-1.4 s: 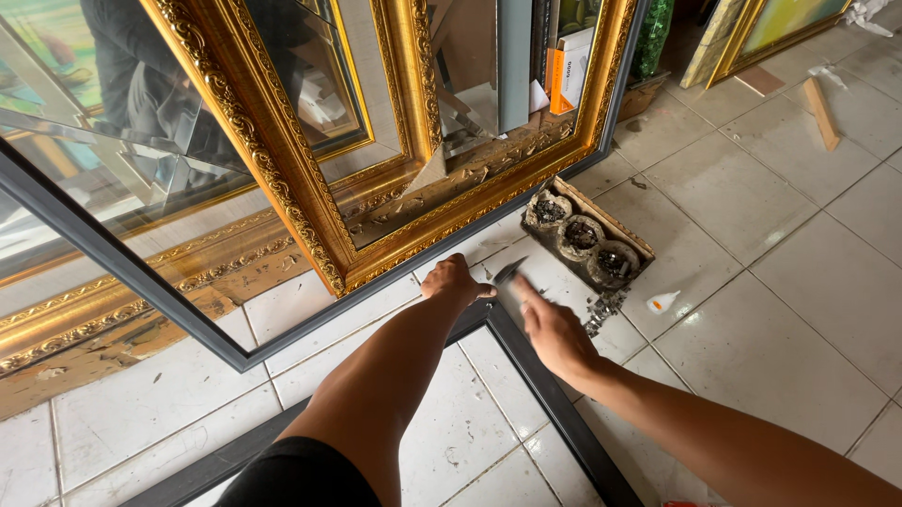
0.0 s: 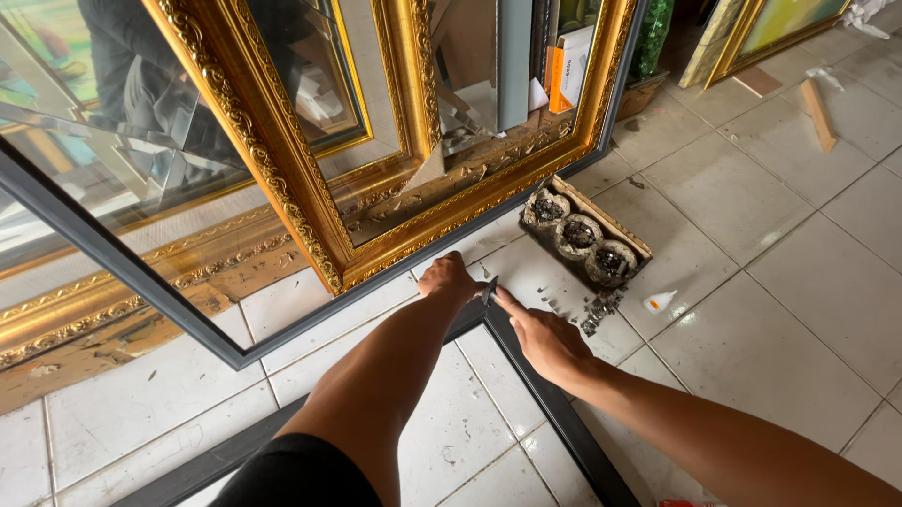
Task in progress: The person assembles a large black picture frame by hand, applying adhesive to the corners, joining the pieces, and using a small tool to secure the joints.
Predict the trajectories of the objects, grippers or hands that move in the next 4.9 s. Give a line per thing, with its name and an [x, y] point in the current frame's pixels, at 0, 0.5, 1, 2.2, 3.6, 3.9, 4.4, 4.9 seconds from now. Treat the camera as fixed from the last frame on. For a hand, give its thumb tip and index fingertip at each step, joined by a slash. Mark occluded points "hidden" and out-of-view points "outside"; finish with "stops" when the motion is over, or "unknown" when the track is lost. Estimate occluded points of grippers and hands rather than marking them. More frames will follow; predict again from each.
flat metal blade: [490, 289] [492, 284] [485, 293] [491, 285] [586, 373] stops
left hand: [490, 291]/[454, 265] [491, 287]/[454, 263] [487, 288]/[454, 264] [480, 288]/[455, 265] [461, 327]/[489, 301] [482, 325]/[502, 308] [474, 343]/[463, 302] [453, 307]/[452, 274]
right hand: [522, 323]/[499, 292] [523, 324]/[500, 288] [520, 323]/[492, 290] [521, 322]/[497, 289] [667, 378]/[679, 372] [612, 306]/[621, 329] [587, 325]/[590, 328] [586, 315]/[581, 314]

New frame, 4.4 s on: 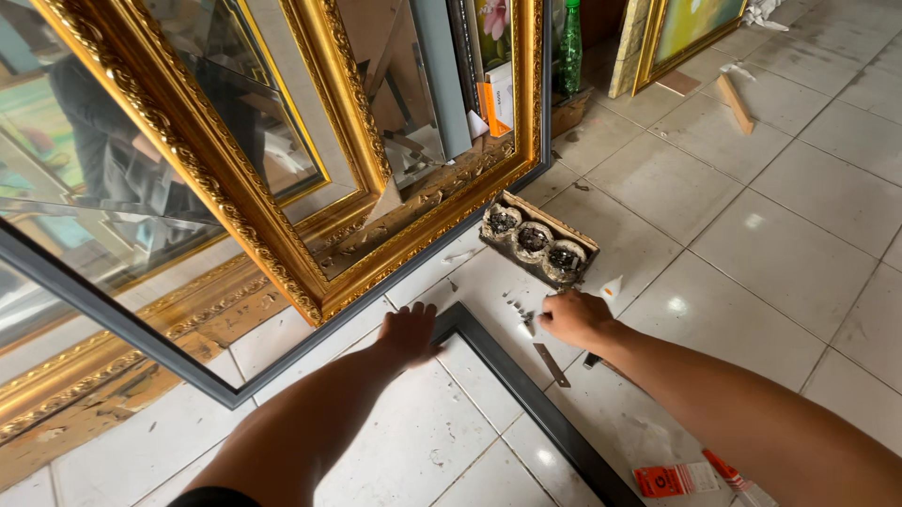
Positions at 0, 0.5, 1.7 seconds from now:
left hand: [443, 351]/[430, 316] [421, 322]/[417, 292] [523, 297]/[519, 297]
right hand: [540, 319]/[546, 322] [539, 310]/[536, 311] [539, 292]/[539, 288]

